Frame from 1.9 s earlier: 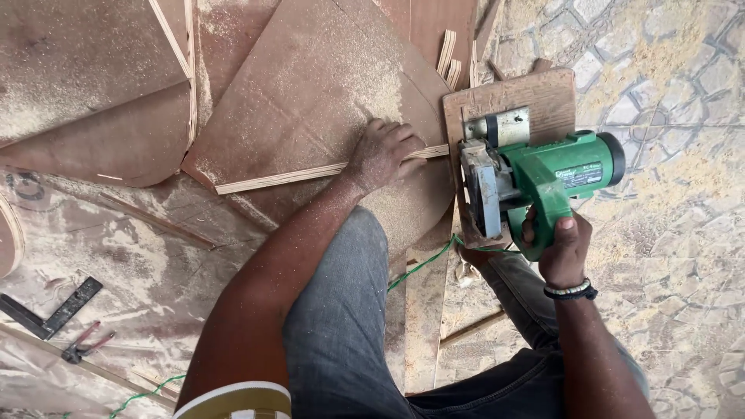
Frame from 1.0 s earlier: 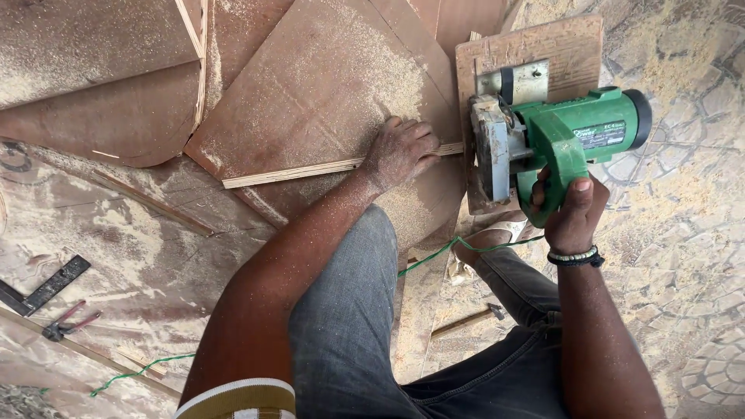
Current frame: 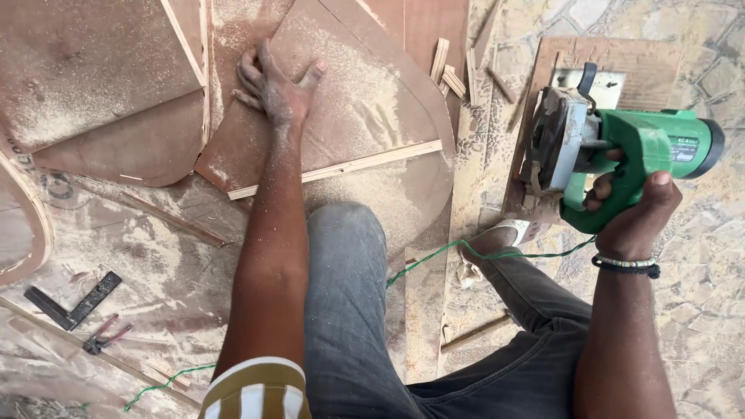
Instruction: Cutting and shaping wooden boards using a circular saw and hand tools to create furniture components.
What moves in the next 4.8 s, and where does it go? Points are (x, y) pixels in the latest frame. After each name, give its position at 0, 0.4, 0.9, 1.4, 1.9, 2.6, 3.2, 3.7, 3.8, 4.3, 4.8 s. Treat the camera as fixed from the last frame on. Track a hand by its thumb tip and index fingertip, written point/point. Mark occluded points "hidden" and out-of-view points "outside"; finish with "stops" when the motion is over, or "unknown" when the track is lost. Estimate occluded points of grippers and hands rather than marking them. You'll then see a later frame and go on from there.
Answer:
green circular saw with wooden base plate: (611, 142) (603, 174) (562, 207) (547, 211) (543, 181) (534, 116) (555, 172) (531, 167) (529, 159) (520, 120) (549, 123)
rounded plywood panel with attached wooden strip: (335, 130) (347, 134) (349, 152) (355, 155) (347, 158) (342, 151) (344, 158) (342, 157) (341, 158) (334, 154) (340, 156)
left hand: (326, 71)/(258, 42) (355, 82)/(293, 42) (441, 195)/(438, 169) (441, 185)/(438, 165) (440, 184)/(438, 164) (439, 187)/(436, 165) (436, 181)/(430, 161) (433, 176)/(427, 157) stops
right hand: (671, 177)/(612, 164) (675, 215)/(617, 198) (615, 261)/(569, 246) (591, 263)/(550, 252) (587, 231)/(547, 222) (581, 149)/(541, 150) (610, 219)/(568, 211) (578, 211)/(544, 207) (577, 205)/(543, 202) (565, 159)/(535, 161) (604, 164)/(562, 160)

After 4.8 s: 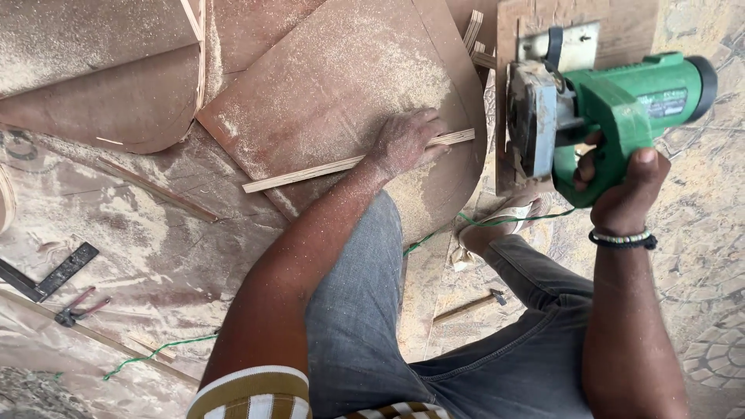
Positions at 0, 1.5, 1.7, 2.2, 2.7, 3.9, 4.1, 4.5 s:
green circular saw with wooden base plate: (591, 102) (542, 79) (546, 113) (630, 199) (624, 227) (557, 216) (557, 208) (560, 184)
rounded plywood panel with attached wooden strip: (349, 122) (344, 131) (344, 135) (334, 147) (336, 120) (369, 135) (367, 133) (363, 134)
left hand: (446, 149)/(439, 127) (441, 143)/(432, 120) (412, 137)/(390, 103) (265, 159)/(205, 172) (267, 123)/(196, 129) (448, 174)/(449, 157) (447, 175)/(448, 157) (446, 180)/(449, 159)
right hand: (652, 152)/(594, 143) (592, 95)/(552, 103) (624, 123)/(574, 106) (679, 235)/(621, 206) (685, 273)/(623, 234) (585, 274)/(545, 255) (584, 266)/(545, 249) (589, 241)/(553, 221)

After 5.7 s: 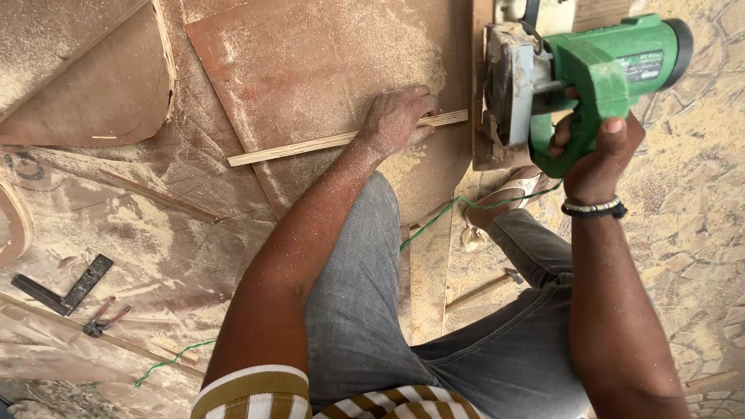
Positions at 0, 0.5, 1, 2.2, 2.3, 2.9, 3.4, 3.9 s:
green circular saw with wooden base plate: (568, 72) (625, 137) (625, 131) (618, 134) (617, 135) (558, 160) (544, 149) (546, 128)
right hand: (618, 121)/(575, 97) (676, 177)/(615, 156) (656, 165)/(609, 148) (646, 160)/(598, 143) (646, 162)/(596, 145) (592, 214)/(543, 197) (586, 203)/(542, 185) (604, 191)/(564, 173)

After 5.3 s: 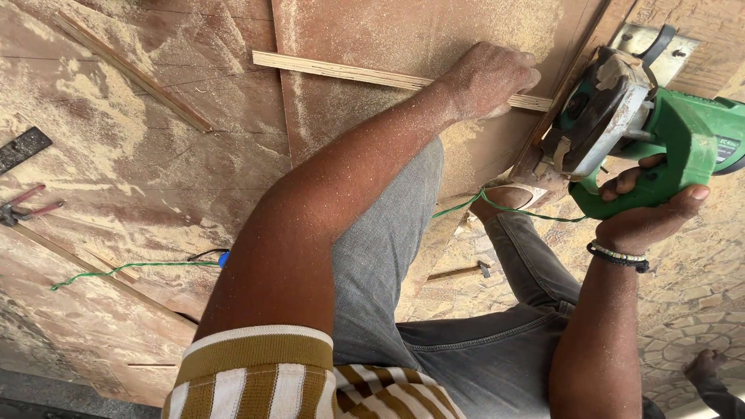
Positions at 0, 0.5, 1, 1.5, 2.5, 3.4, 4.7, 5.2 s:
green circular saw with wooden base plate: (644, 119) (655, 151) (588, 148) (544, 170) (606, 134) stops
rounded plywood panel with attached wooden strip: (407, 58) (421, 40) (446, 53) (450, 26) (453, 53) (437, 44) outside outside
left hand: (503, 99)/(516, 88) (488, 116)/(505, 92) (490, 118)/(508, 94) (485, 91)/(504, 68) (375, 101)/(336, 5) (398, 31)/outside outside outside
right hand: (707, 201)/(644, 173) (720, 206)/(699, 187) (617, 202)/(614, 200) (539, 205)/(540, 200) (479, 183)/(493, 171) (515, 151)/(533, 134) outside (613, 5)/outside

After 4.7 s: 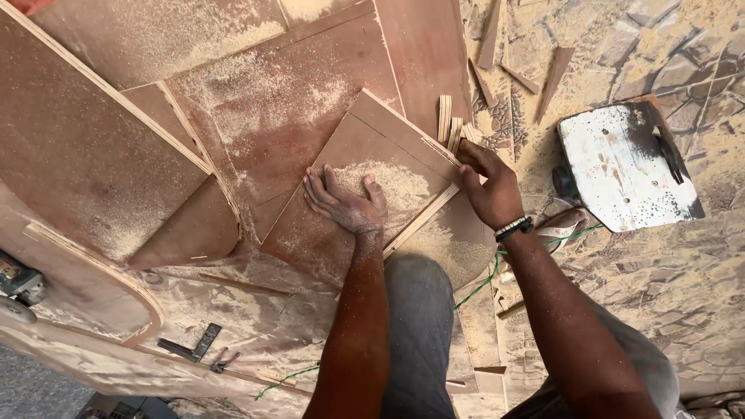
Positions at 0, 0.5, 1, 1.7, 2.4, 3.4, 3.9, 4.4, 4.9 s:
rounded plywood panel with attached wooden strip: (378, 204) (388, 206) (390, 203) (385, 199) (385, 197) (433, 184) (470, 162) (484, 164) (459, 160)
left hand: (366, 174)/(325, 165) (375, 170)/(335, 159) (433, 158)/(447, 113) (432, 162)/(447, 123) (351, 253)/(314, 230) (370, 275)/(335, 251) (422, 275)/(376, 240) (421, 263)/(382, 228) (421, 242)/(349, 181)
right hand: (462, 170)/(459, 144) (468, 183)/(469, 152) (481, 190)/(489, 153) (474, 180)/(482, 145) (654, 406)/(681, 382) (586, 247)/(593, 214) (573, 246)/(610, 218) (540, 279)/(558, 271) (474, 281)/(486, 278)

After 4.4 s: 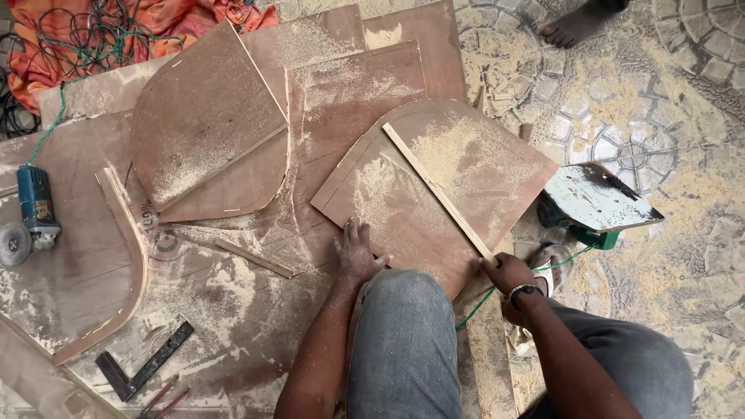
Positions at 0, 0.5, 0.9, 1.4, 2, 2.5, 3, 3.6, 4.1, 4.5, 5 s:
rounded plywood panel with attached wooden strip: (433, 192) (418, 193) (413, 196) (422, 175) (451, 150) (451, 150) (451, 150) (451, 150) (451, 150) (448, 156) (447, 159)
red-handled pincers: (163, 400) (163, 400) (163, 400) (163, 400) (163, 400) (163, 400) (265, 322) (633, 108) (573, 175) (515, 64) (460, 80)
left hand: (390, 258)/(363, 223) (391, 225)/(347, 173) (387, 223)/(350, 178) (370, 191)/(356, 164) (248, 357)/(247, 354) (246, 382)/(242, 364) (274, 320)/(277, 314) (631, 212)/(632, 209) (487, 83)/(475, 94) (376, 107)/(342, 106) (375, 111)/(342, 107)
right hand: (482, 259)/(496, 266) (433, 271)/(443, 280) (442, 272)/(446, 278) (455, 251)/(464, 259) (597, 213)/(604, 213) (718, 217)/(735, 216) (677, 257)/(685, 254) (518, 239)/(605, 152) (567, 190)/(551, 184) (518, 91)/(522, 85) (459, 88)/(466, 84)

